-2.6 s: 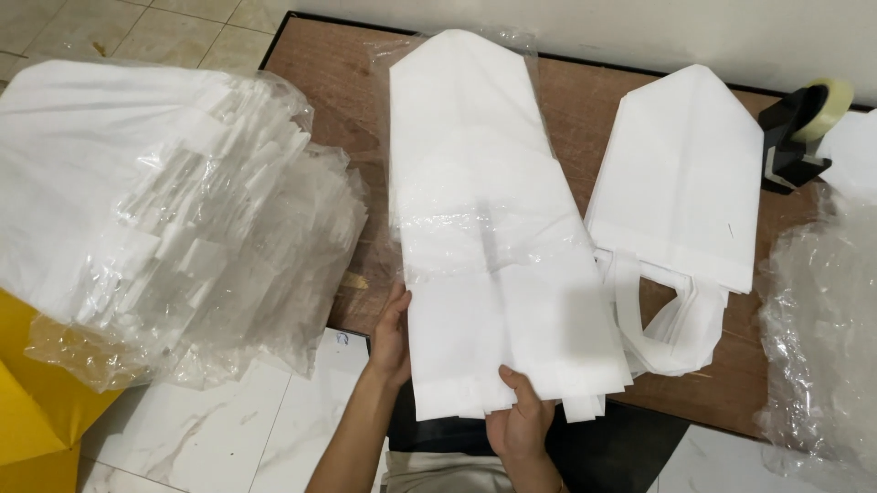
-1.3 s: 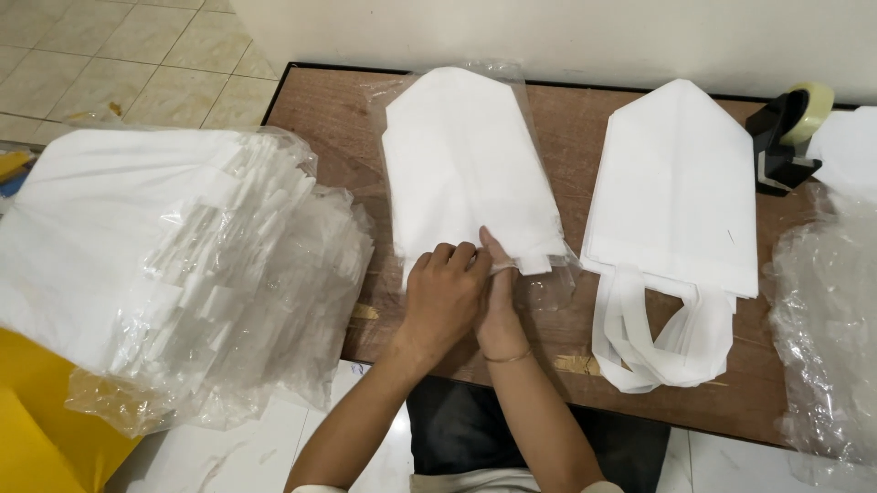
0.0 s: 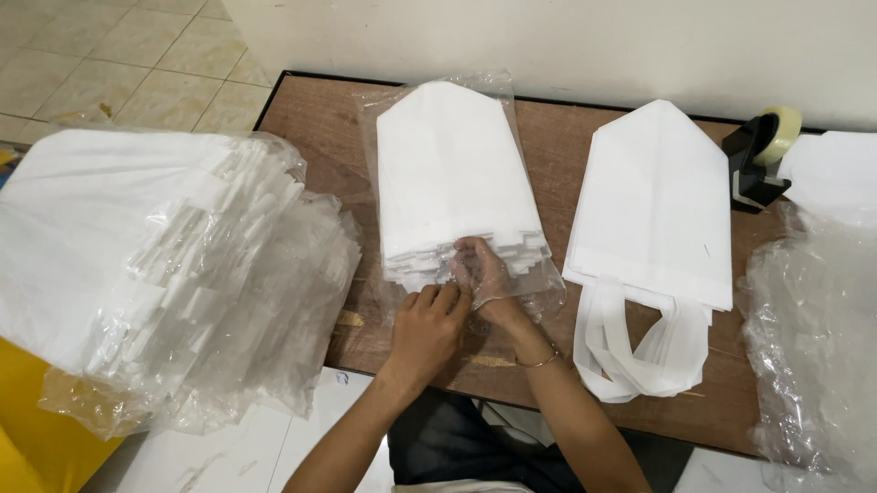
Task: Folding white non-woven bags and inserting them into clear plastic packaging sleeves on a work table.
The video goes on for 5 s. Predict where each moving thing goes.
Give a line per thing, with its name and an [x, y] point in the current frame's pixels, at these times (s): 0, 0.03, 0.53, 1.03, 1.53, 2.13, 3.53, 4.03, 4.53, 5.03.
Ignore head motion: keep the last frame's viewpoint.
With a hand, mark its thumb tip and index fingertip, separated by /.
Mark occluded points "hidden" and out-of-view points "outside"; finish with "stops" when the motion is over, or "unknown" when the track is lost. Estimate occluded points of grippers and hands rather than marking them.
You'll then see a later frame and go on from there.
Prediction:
left hand: [458, 305]/[466, 292] [458, 306]/[466, 293] [457, 308]/[464, 299] [533, 340]/[533, 294] [653, 282]/[623, 238] [655, 277]/[662, 241] [648, 244]/[643, 230] [640, 248]/[635, 231] [649, 243]/[644, 230] [641, 239]/[634, 225]
right hand: [449, 267]/[455, 242] [449, 270]/[457, 242] [453, 304]/[455, 271] [527, 352]/[512, 333] [697, 294]/[735, 282] [691, 265]/[699, 249] [652, 137]/[663, 134] [620, 134]/[588, 142] [642, 184]/[639, 170] [695, 274]/[724, 255]

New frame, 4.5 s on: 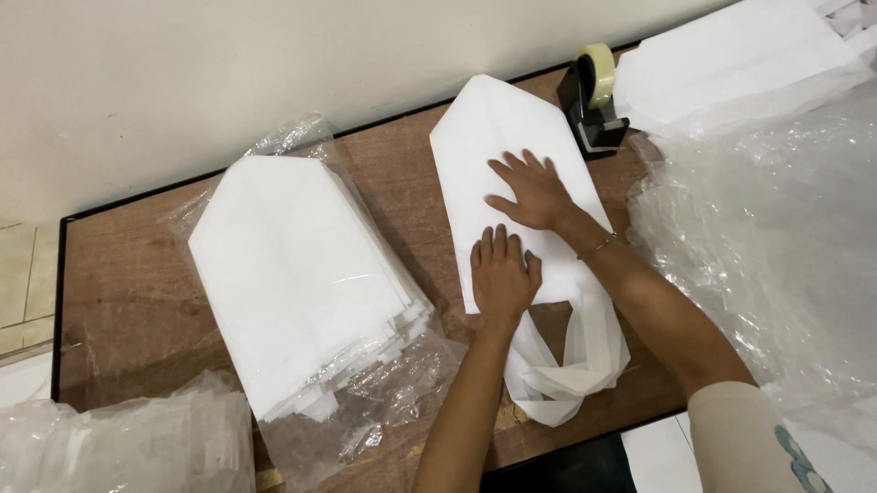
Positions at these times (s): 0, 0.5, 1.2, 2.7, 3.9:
bunch of folded white bags: [515, 194] [515, 194] [519, 202] [556, 225] [589, 226]
left hand: [526, 255]/[517, 241] [517, 254]/[505, 241] [513, 286]/[487, 266] [524, 298]/[536, 290] [562, 304]/[563, 249]
right hand: [492, 198]/[485, 178] [581, 268]/[599, 232] [615, 266]/[627, 243] [646, 267]/[649, 242] outside/[796, 183]

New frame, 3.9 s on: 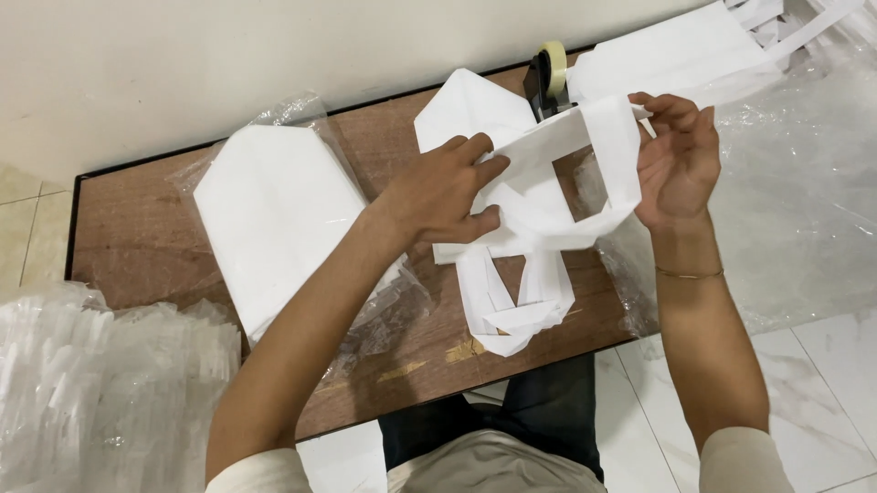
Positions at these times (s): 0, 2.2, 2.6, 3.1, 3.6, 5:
bunch of folded white bags: [532, 171] [502, 393] [485, 396] [450, 398] [390, 390] [352, 307]
left hand: [495, 207]/[500, 170] [341, 324]/[331, 290] [348, 315]/[313, 277] [367, 306]/[320, 271] [377, 318]/[346, 277] [319, 318]/[318, 306]
right hand: [708, 111]/[655, 110] [574, 465]/[553, 463] [554, 470]/[552, 439] [508, 474]/[500, 459] [441, 471]/[442, 428] [366, 367]/[362, 342]

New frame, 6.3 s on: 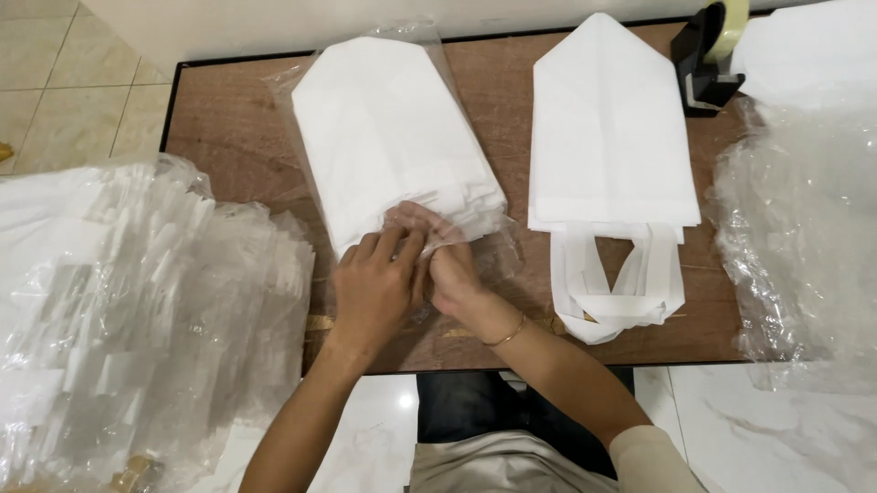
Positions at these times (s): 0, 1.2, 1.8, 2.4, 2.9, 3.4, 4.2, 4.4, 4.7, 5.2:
clear plastic sleeve of white bags: [395, 153] [406, 169] [406, 169] [406, 169] [406, 169] [406, 169] [406, 169] [406, 169] [408, 167] [422, 161]
bunch of folded white bags: [608, 129] [628, 130] [638, 125] [658, 152] [674, 231] [637, 214] [686, 275] [685, 303] [646, 332] [598, 367]
left hand: [422, 256]/[421, 232] [622, 204]/[621, 180] [587, 152]/[561, 142] [644, 207]/[617, 163] [673, 314]/[650, 275] [650, 275]/[613, 268] [514, 312]/[520, 283] [427, 260]/[444, 250] [430, 222]/[418, 226] [483, 219]/[477, 229]
right hand: [413, 220]/[405, 201] [701, 195]/[722, 177] [790, 143]/[805, 135] outside [807, 269]/[753, 240] [790, 353]/[786, 312] [709, 346]/[713, 333] [715, 382]/[733, 356] unknown

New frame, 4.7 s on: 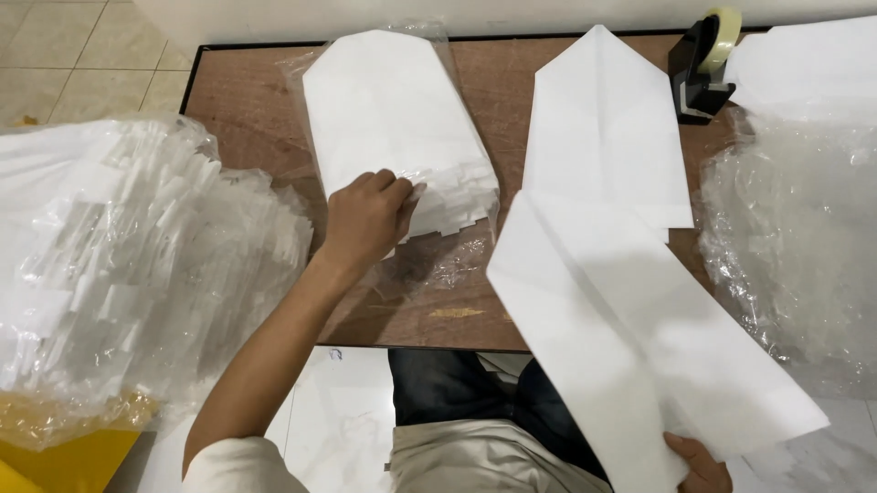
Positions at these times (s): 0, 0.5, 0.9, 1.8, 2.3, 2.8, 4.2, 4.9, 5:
clear plastic sleeve of white bags: [400, 148] [415, 144] [415, 146] [413, 144] [414, 141] [411, 139] [412, 140] [426, 148] [428, 152]
bunch of folded white bags: [622, 325] [577, 362] [546, 326] [534, 321] [523, 311] [526, 303] [529, 293] [500, 260] [495, 251]
left hand: [413, 195]/[403, 198] [464, 197]/[458, 206] [451, 222]/[460, 233] [502, 209]/[462, 166] [498, 202]/[452, 163] [491, 179]/[449, 155] [439, 167]/[430, 144] [510, 180]/[466, 146] [522, 200]/[481, 160]

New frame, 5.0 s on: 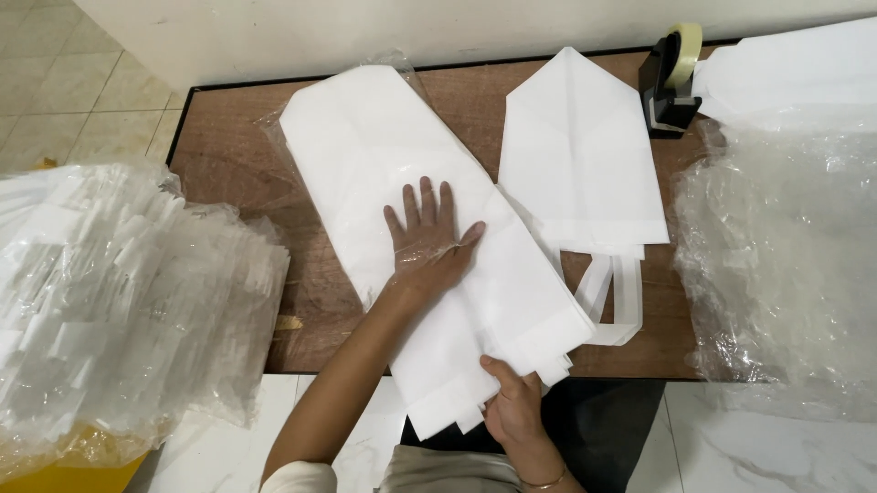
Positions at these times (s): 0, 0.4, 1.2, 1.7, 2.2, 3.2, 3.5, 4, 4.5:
clear plastic sleeve of white bags: [395, 178] [392, 174] [364, 165] [350, 167] [352, 164] [346, 181] [373, 192] [384, 188] [381, 177]
bunch of folded white bags: [459, 274] [439, 236] [399, 184] [360, 149] [384, 151] [339, 159] [365, 169] [377, 164] [374, 153]
left hand: [480, 223]/[442, 184] [443, 264]/[453, 240] [407, 266]/[410, 257] [403, 266]/[408, 261] [397, 267]/[404, 262] [261, 182]/[262, 184] [270, 137]/[275, 152] [281, 129]/[288, 143] [309, 128]/[291, 131]
right hand: [484, 358]/[501, 325] [470, 314]/[477, 286] [440, 237]/[428, 236] [385, 162]/[345, 180] [430, 198]/[417, 200] [468, 103]/[460, 97] [401, 79]/[405, 93] [406, 76]/[412, 71] [385, 88]/[404, 83]

